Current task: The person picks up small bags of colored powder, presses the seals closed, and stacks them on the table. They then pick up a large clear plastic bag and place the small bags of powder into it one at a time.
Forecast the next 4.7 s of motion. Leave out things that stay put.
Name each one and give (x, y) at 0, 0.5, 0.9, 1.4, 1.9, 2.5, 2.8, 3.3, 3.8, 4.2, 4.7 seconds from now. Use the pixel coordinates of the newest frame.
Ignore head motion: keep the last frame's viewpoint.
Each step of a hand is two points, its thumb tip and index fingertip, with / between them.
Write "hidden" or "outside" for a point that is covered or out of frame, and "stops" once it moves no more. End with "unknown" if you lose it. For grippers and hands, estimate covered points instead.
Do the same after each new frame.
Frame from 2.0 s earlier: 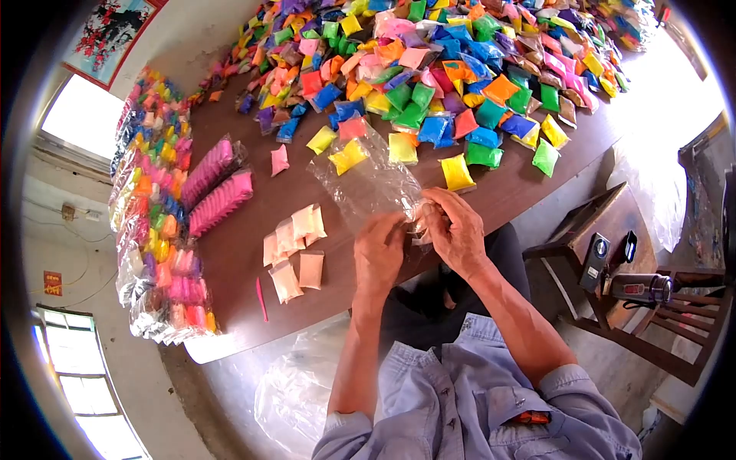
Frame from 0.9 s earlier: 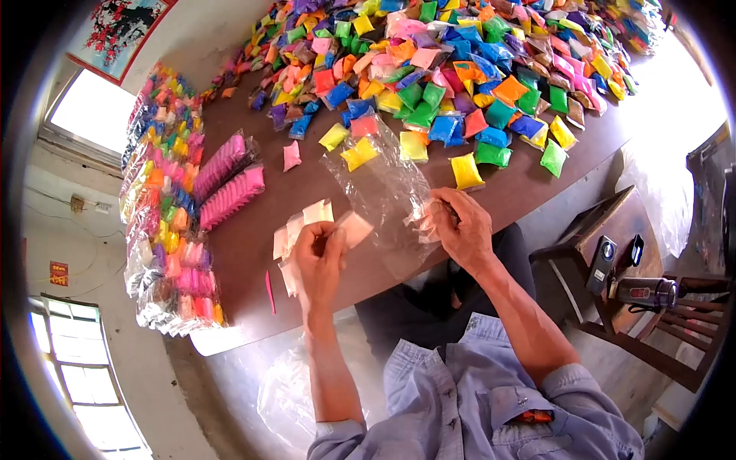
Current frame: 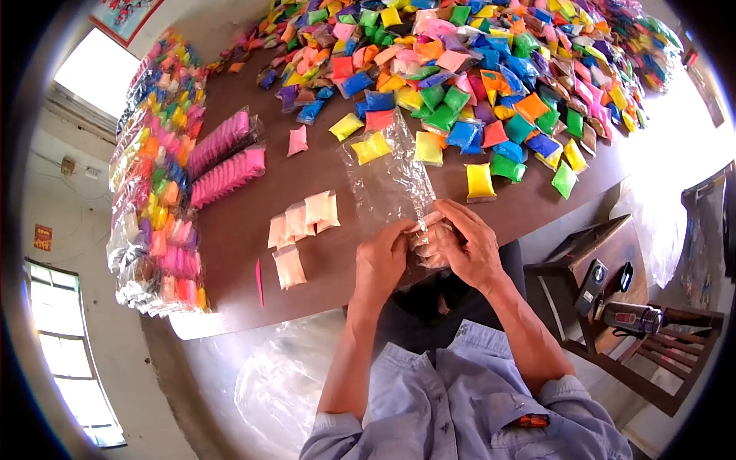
small peach powder packet: (289, 267) (289, 267) (289, 269) (398, 215) (419, 210) (424, 218) (420, 218) (423, 219) (420, 218) hidden hidden
small peach powder packet: hidden hidden hidden (289, 270) (289, 270) (289, 270) (289, 270) (310, 277) (403, 203) (420, 204) (424, 201)
left hand: (403, 236)/(408, 223) (362, 249)/(354, 232) (282, 267)/(267, 256) (383, 222)/(379, 216) (394, 219)/(398, 209) (400, 231)/(403, 218) (340, 252)/(335, 239) (304, 273)/(296, 264) (392, 210)/(389, 196) (395, 216)/(399, 206) (385, 216)/(385, 198)
right hand: (444, 232)/(440, 206) (447, 227)/(442, 206) (447, 229)/(442, 207) (446, 230)/(445, 201) (444, 227)/(443, 197) (445, 235)/(442, 207) (447, 232)/(442, 208) (446, 234)/(442, 209) (445, 233)/(446, 196) (442, 222)/(442, 187) (445, 223)/(443, 188)

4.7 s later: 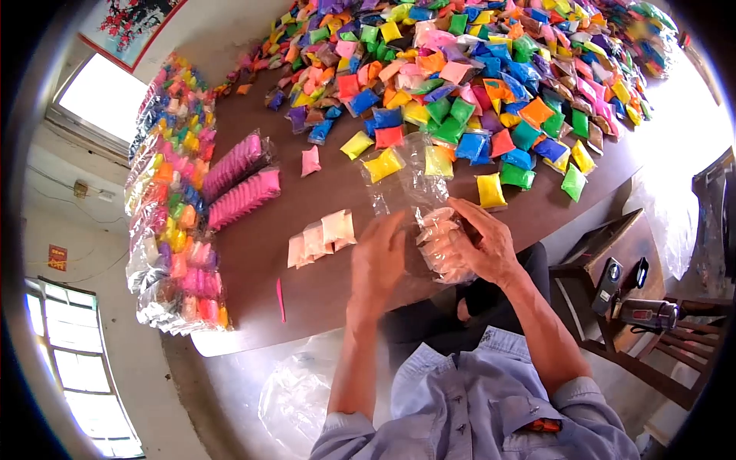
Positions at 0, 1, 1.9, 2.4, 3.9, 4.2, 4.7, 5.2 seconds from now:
large clear plastic bag: (421, 210) (427, 211) (425, 223) (425, 224) (426, 223) stops
small peach powder packet: (335, 227) (402, 205) (431, 224) (432, 221) (432, 221) hidden hidden hidden
small peach powder packet: (314, 240) (314, 240) (314, 240) (314, 240) (396, 213) (420, 211) (431, 207) (433, 206)
left hand: (399, 232)/(399, 215) (392, 210)/(386, 201) (410, 233)/(415, 218) (408, 236)/(411, 222) (391, 218)/(386, 207) (404, 222)/(403, 212) (407, 217)/(414, 204) (343, 231)/(340, 219)

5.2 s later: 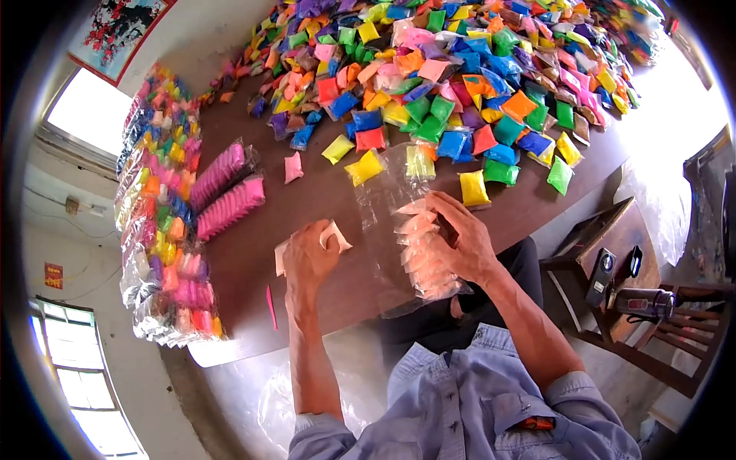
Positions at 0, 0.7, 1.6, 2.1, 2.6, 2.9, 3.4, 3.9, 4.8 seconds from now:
large clear plastic bag: (414, 227) (415, 225) (417, 227) (415, 227) (409, 230) (406, 226) (386, 250) (382, 246) (385, 244)
small peach powder packet: (335, 237) (385, 201) (412, 194) (414, 195) (401, 201) (396, 194) hidden hidden hidden
small peach powder packet: (304, 245) (304, 245) (304, 245) (311, 244) (362, 206) (367, 195) (356, 220) (366, 208) (369, 210)
left hand: (327, 237)/(324, 225) (377, 206)/(371, 201) (380, 209)/(379, 195) (306, 241)/(302, 225) (348, 203)/(348, 201) (350, 201)/(352, 197) (346, 233)/(343, 225) (347, 226)/(350, 214) (280, 259)/(270, 247)
right hand: (433, 236)/(432, 197) (435, 237)/(432, 197) (435, 238)/(432, 191) (434, 236)/(432, 195) (425, 232)/(424, 187) (418, 224)/(422, 178) (392, 245)/(383, 201) (391, 236)/(382, 196) (393, 236)/(387, 196)

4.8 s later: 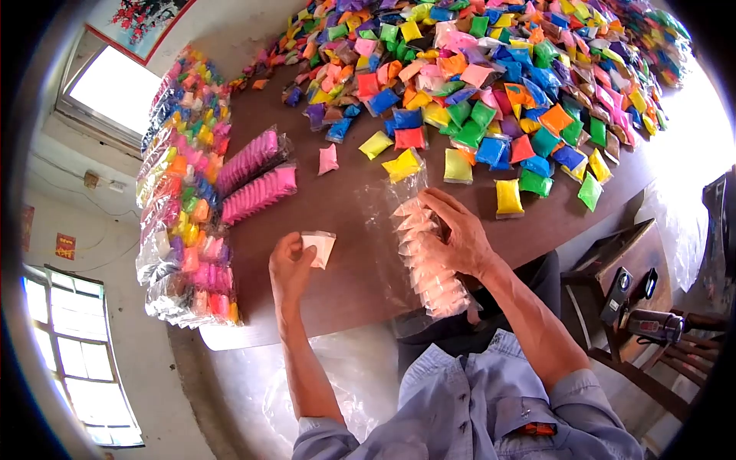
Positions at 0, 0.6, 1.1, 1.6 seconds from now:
small peach powder packet: (317, 247) (378, 204) (400, 196) (412, 193)
left hand: (309, 249)/(298, 237) (373, 208)/(369, 200) (388, 214)/(388, 202) (389, 205)/(397, 191)

